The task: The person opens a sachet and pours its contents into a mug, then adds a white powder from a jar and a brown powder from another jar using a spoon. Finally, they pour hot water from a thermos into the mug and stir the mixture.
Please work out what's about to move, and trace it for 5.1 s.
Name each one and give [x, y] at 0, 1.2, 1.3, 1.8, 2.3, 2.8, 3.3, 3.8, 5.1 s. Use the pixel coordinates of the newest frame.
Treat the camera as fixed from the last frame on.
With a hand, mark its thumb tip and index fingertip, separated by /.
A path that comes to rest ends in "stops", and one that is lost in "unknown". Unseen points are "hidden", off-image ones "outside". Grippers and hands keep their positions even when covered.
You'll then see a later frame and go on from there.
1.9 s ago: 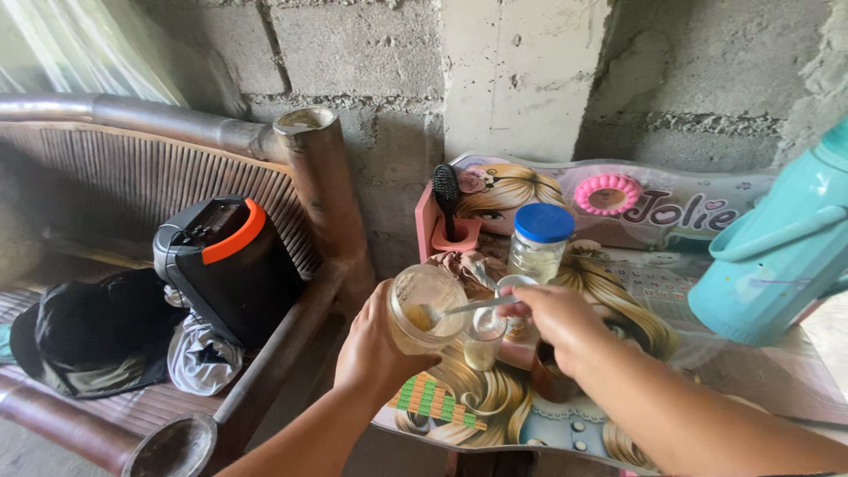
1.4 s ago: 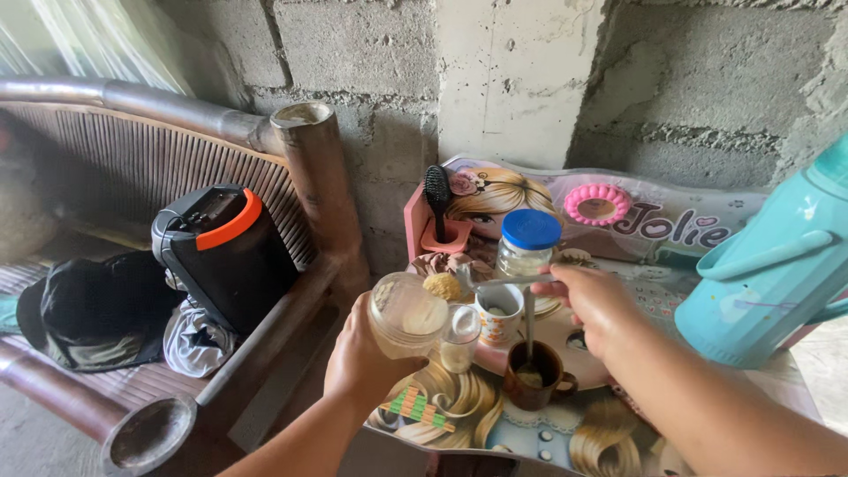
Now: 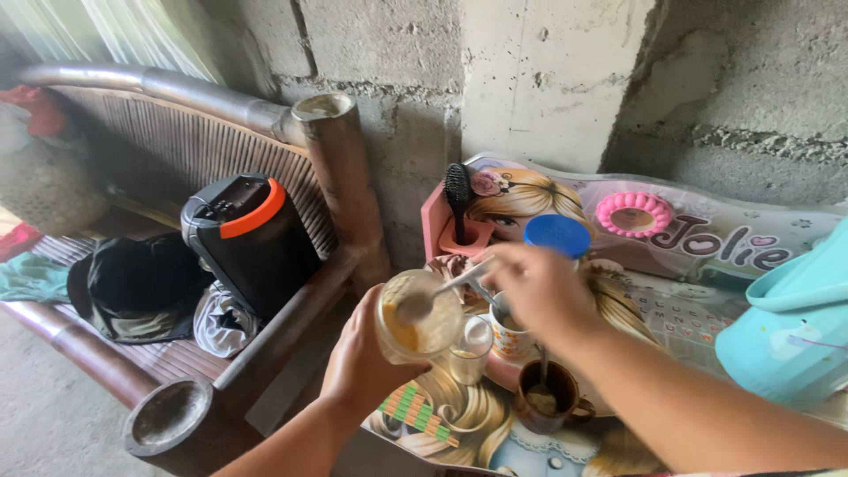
clear plastic jar of brown powder: [417, 319] [412, 305] [415, 305] [421, 318] [416, 313] [402, 308] [411, 320] [406, 321] [396, 345]
metal spoon: [448, 285] [452, 295] [452, 293] [438, 320] [454, 301] [526, 297] [599, 361] [577, 314] [489, 339]
left hand: [426, 367]/[380, 282] [415, 355]/[381, 260] [416, 358]/[381, 262] [437, 370]/[411, 267] [417, 363]/[378, 271] [420, 353]/[367, 285] [437, 362]/[367, 302] [432, 363]/[365, 304] [409, 395]/[361, 305]
right hand: [497, 267]/[486, 261] [504, 287]/[487, 288] [503, 284]/[486, 285] [448, 316]/[441, 312] [505, 297]/[490, 298] [599, 292]/[578, 295] [655, 348]/[637, 342] [661, 305]/[635, 307] [530, 345]/[529, 325]

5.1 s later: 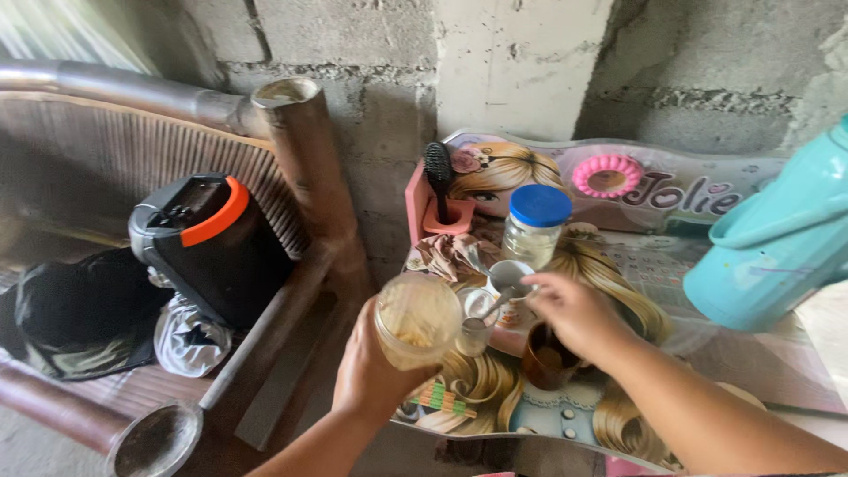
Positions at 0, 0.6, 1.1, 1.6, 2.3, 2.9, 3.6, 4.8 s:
clear plastic jar of brown powder: [416, 322] [422, 249] [437, 236] [448, 228] [406, 246] [392, 274] [395, 269] [418, 245]
blue jar lid: [541, 204] [538, 203] [528, 202] [495, 180] [455, 211] [450, 248] [454, 244] [475, 226]
left hand: [437, 368]/[374, 289] [450, 286]/[387, 228] [462, 269]/[403, 219] [473, 265]/[408, 204] [459, 273]/[408, 181] [434, 318]/[397, 209] [438, 315]/[407, 196] [467, 297]/[429, 177]
right hand: [536, 304]/[531, 287] [548, 240]/[553, 213] [529, 234]/[532, 194] [497, 227]/[493, 158] [467, 269]/[427, 170] [422, 245]/[432, 201] [435, 268]/[441, 181] [462, 256]/[459, 157]

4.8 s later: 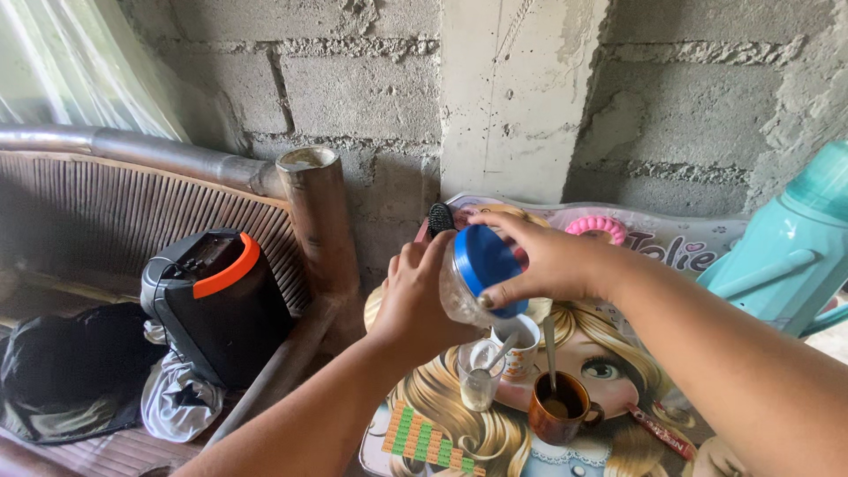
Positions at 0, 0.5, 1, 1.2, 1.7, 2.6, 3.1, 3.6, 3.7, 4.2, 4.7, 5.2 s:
clear plastic jar of brown powder: [437, 289] [432, 281] [463, 280] [467, 281] [464, 288] [598, 282] [704, 335] [657, 325] [653, 320] [608, 317] [629, 317] [637, 317]
blue jar lid: [490, 269] [489, 259] [518, 268] [523, 262] [519, 269] [616, 211] [707, 279] [663, 282] [659, 278] [609, 280] [631, 278] [645, 290]
teal thermos: [782, 262] [782, 262] [782, 262] [782, 262] [782, 262] [782, 262] [782, 262] [782, 262] [782, 262] [782, 262] [782, 262] [814, 334]
translucent teal thermos cap: [824, 178] [824, 178] [824, 178] [824, 178] [824, 178] [824, 178] [824, 178] [824, 178] [824, 178] [824, 178] [824, 178] outside
left hand: [480, 337]/[448, 230] [480, 333]/[453, 219] [504, 331]/[479, 215] [508, 336]/[480, 220] [505, 336]/[478, 221] [644, 288]/[561, 196] [749, 326]/[676, 269] [682, 318]/[631, 273] [687, 306]/[631, 264] [632, 310]/[579, 276] [661, 309]/[595, 255] outside/[802, 167]
right hand: [479, 296]/[472, 216] [468, 269]/[472, 207] [497, 229]/[507, 218] [501, 259]/[491, 215] [503, 273]/[504, 211] [634, 261]/[623, 179] [738, 299]/[716, 248] [717, 327]/[690, 286] [709, 327]/[681, 287] [745, 308]/[728, 291] outside/[845, 282] outside

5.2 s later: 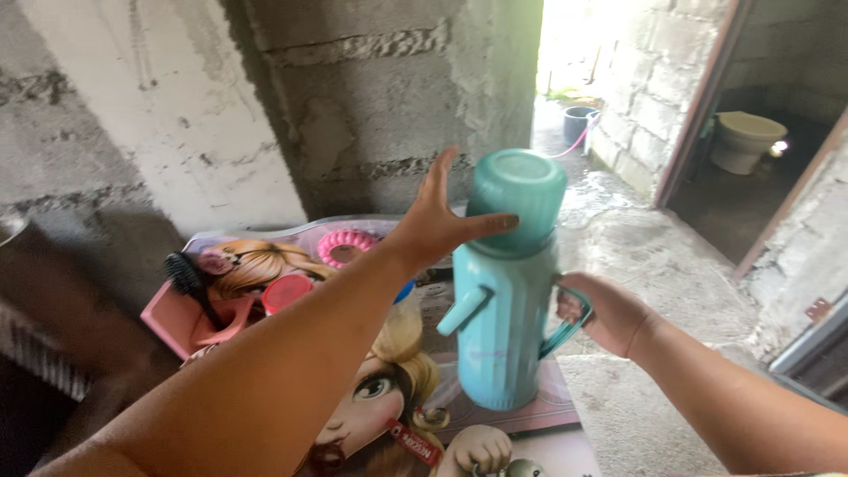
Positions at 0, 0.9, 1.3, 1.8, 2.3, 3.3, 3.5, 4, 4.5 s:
teal thermos: [504, 318] [512, 313] [510, 310] [514, 318] [511, 310] [379, 455] [391, 462] [410, 447] [399, 438]
translucent teal thermos cap: [515, 200] [385, 262] stops
white thermos stopper: hidden [513, 198] [513, 198] [512, 191] [402, 208] [166, 420] [186, 432] [202, 416] [203, 416]
left hand: [507, 228]/[447, 151] [409, 270]/[344, 239] [466, 198]/[426, 171] [528, 197]/[505, 179] [395, 187]/[383, 214] [134, 425]/[140, 426] [158, 438]/[162, 428] [183, 437]/[181, 413] [188, 444]/[191, 418]
right hand: [561, 277]/[559, 286] [572, 290]/[572, 304] [564, 288]/[574, 306] [568, 293]/[580, 314] [551, 289]/[569, 298] [376, 377]/[419, 371] [381, 398]/[428, 379] [382, 399]/[431, 375] [365, 395]/[407, 367]

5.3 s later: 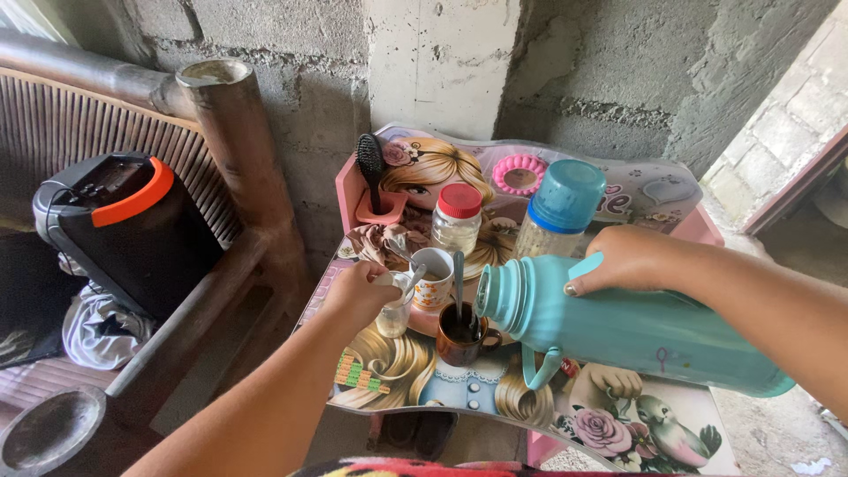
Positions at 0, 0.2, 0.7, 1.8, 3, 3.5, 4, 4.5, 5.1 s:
teal thermos: [629, 325] [629, 324] [632, 325] [636, 327] [641, 328] [634, 329] [616, 304] [585, 278] [576, 257]
white thermos stopper: [386, 281] [385, 281] [385, 282] [381, 283] [382, 281] [379, 283] [376, 272] [378, 244] [372, 239]
left hand: [397, 295]/[386, 276] [397, 296]/[386, 275] [395, 296]/[384, 276] [394, 300]/[381, 288] [394, 300]/[383, 283] [391, 299]/[382, 284] [388, 287]/[379, 271] [390, 262]/[379, 237] [384, 256]/[373, 230]
right hand: [576, 294]/[602, 283] [575, 293]/[600, 282] [574, 293]/[602, 282] [575, 292]/[603, 281] [578, 293]/[606, 281] [574, 283]/[610, 281] [564, 253]/[597, 256] [528, 234]/[561, 231] [515, 218]/[549, 215]

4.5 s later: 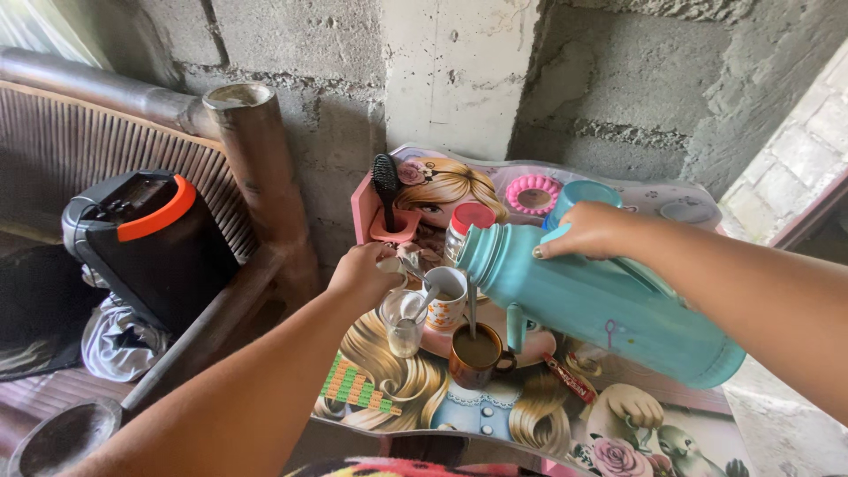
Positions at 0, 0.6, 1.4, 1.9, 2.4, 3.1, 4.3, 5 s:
teal thermos: [599, 302] [589, 280] [596, 278] [601, 277] [601, 278] [603, 278] [599, 279] [596, 285]
right hand: [540, 256]/[574, 253] [526, 241]/[561, 238] [526, 242]/[560, 236] [528, 240]/[561, 233] [528, 240]/[562, 231] [529, 239]/[563, 230] [527, 236]/[533, 218] [529, 231]/[549, 233]

